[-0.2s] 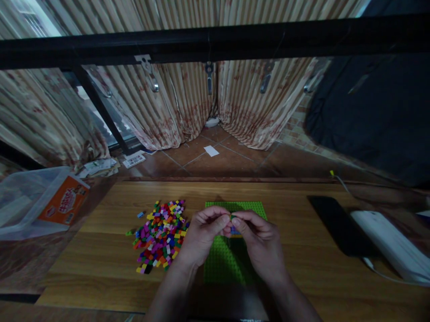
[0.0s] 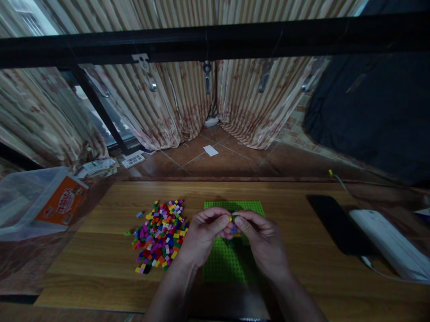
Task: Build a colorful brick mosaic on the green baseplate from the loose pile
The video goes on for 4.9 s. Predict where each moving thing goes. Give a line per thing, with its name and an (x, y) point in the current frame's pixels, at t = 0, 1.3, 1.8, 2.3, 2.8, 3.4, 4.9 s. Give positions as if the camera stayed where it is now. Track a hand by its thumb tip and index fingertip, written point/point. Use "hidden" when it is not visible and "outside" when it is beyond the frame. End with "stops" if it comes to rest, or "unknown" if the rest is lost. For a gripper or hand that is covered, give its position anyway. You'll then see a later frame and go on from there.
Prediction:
right hand: (235, 220)/(232, 218) (256, 210)/(250, 210) (254, 210)/(249, 211) (253, 211)/(249, 212) (266, 202)/(261, 199) (237, 221)/(231, 220) (253, 214)/(253, 208)

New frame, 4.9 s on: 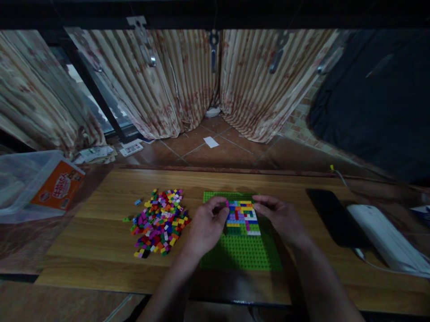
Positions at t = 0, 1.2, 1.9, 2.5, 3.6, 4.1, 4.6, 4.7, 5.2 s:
magenta brick: hidden hidden hidden (225, 208) (239, 208) (228, 205) stops
left hand: (229, 208)/(230, 203) (177, 190)/(177, 186) (178, 193)/(182, 193) (223, 206)/(228, 199) (239, 208)/(237, 212) (228, 204)/(227, 205) (231, 206)/(229, 207) (230, 206)/(229, 207) (228, 207)/(228, 207)
right hand: (253, 204)/(252, 199) (261, 199)/(257, 201) (257, 202)/(254, 203) (254, 200)/(253, 198) (246, 209)/(241, 210) (259, 210)/(255, 213) (255, 209)/(253, 210) (256, 210)/(253, 210) (257, 202)/(253, 204)

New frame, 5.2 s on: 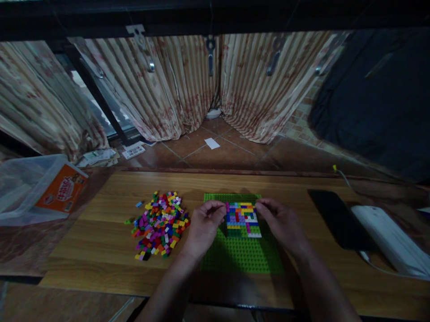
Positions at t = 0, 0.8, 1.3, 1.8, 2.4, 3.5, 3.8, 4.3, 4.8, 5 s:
magenta brick: (227, 207) (226, 208) (218, 211) (220, 210) (229, 209) stops
left hand: (228, 209)/(228, 209) (226, 209)/(226, 209) (221, 211)/(221, 210) (222, 213)/(225, 212) (227, 215)/(233, 215) (225, 217)/(225, 199) stops
right hand: (257, 204)/(254, 205) (253, 206)/(251, 207) (262, 199)/(254, 203) (258, 200)/(254, 204) (255, 202)/(251, 203) (236, 220)/(225, 217) stops

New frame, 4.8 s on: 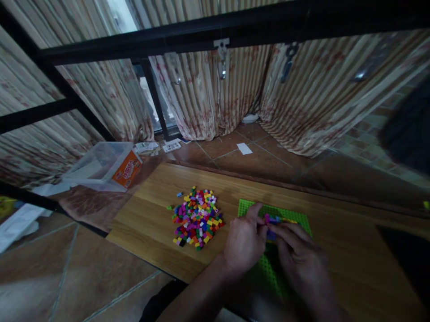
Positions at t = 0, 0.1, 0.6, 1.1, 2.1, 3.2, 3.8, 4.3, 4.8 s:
light blue brick: (179, 194) (179, 194) (179, 194) (179, 194) hidden (269, 229) (281, 225) (271, 223) (273, 224)
left hand: (264, 227)/(265, 205) (265, 228)/(265, 206) (263, 226)/(265, 206) (256, 220)/(258, 203) (178, 198)/(181, 195) (274, 224)/(274, 218) (257, 215)/(258, 214) (265, 221)/(267, 218) (270, 223)/(268, 217)
right hand: (277, 235)/(265, 228) (277, 236)/(266, 228) (279, 240)/(272, 231) (274, 240)/(268, 233) (271, 238)/(265, 229) (275, 236)/(269, 226) (289, 228)/(283, 228) (275, 227)/(274, 228) (280, 229)/(278, 227)

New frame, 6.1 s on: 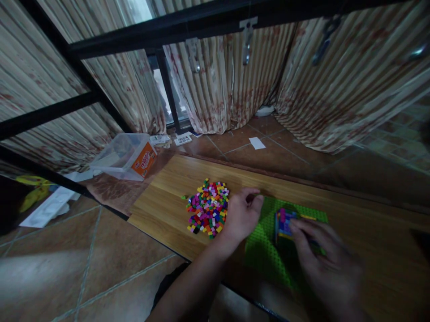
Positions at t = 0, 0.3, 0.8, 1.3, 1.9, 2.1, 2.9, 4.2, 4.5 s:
golden yellow brick: hidden hidden hidden hidden (229, 226) (240, 220) (271, 222) (295, 221) (295, 221)
left hand: (261, 197)/(263, 195) (227, 178)/(227, 178) (220, 178)/(220, 178) (220, 179)/(219, 177) (226, 184)/(226, 183) (242, 196)/(240, 202) (274, 218)/(269, 217) (273, 211)/(270, 212) (276, 215)/(273, 216)
right hand: (292, 231)/(288, 226) (239, 245)/(229, 240) (221, 235)/(214, 228) (222, 234)/(222, 226) (227, 229)/(224, 221) (240, 223)/(237, 215) (271, 227)/(266, 219) (301, 223)/(295, 220) (300, 222)/(297, 218)

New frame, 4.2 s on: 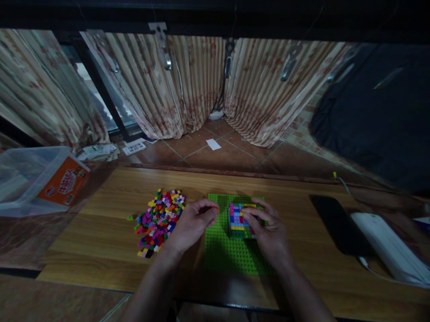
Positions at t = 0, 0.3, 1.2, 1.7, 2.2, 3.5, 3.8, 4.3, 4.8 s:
small orange brick: hidden hidden (225, 213) (233, 217) (233, 218) (243, 212) stops
small red-orange brick: hidden hidden hidden hidden hidden (221, 206) (221, 207) (228, 210) (237, 217)
left hand: (222, 211)/(220, 212) (225, 214)/(223, 215) (228, 213)/(229, 213) (233, 216)/(233, 217) (236, 217)/(235, 220) (225, 205)/(223, 207) (225, 205)/(224, 207) (232, 209)/(231, 212) (238, 213)/(238, 221)
right hand: (246, 214)/(242, 213) (245, 213)/(244, 211) (253, 208)/(251, 205) (238, 220)/(232, 213) (233, 221)/(231, 220) (246, 215)/(246, 214) (246, 215)/(247, 211) (254, 211)/(252, 208) (245, 216)/(236, 212)

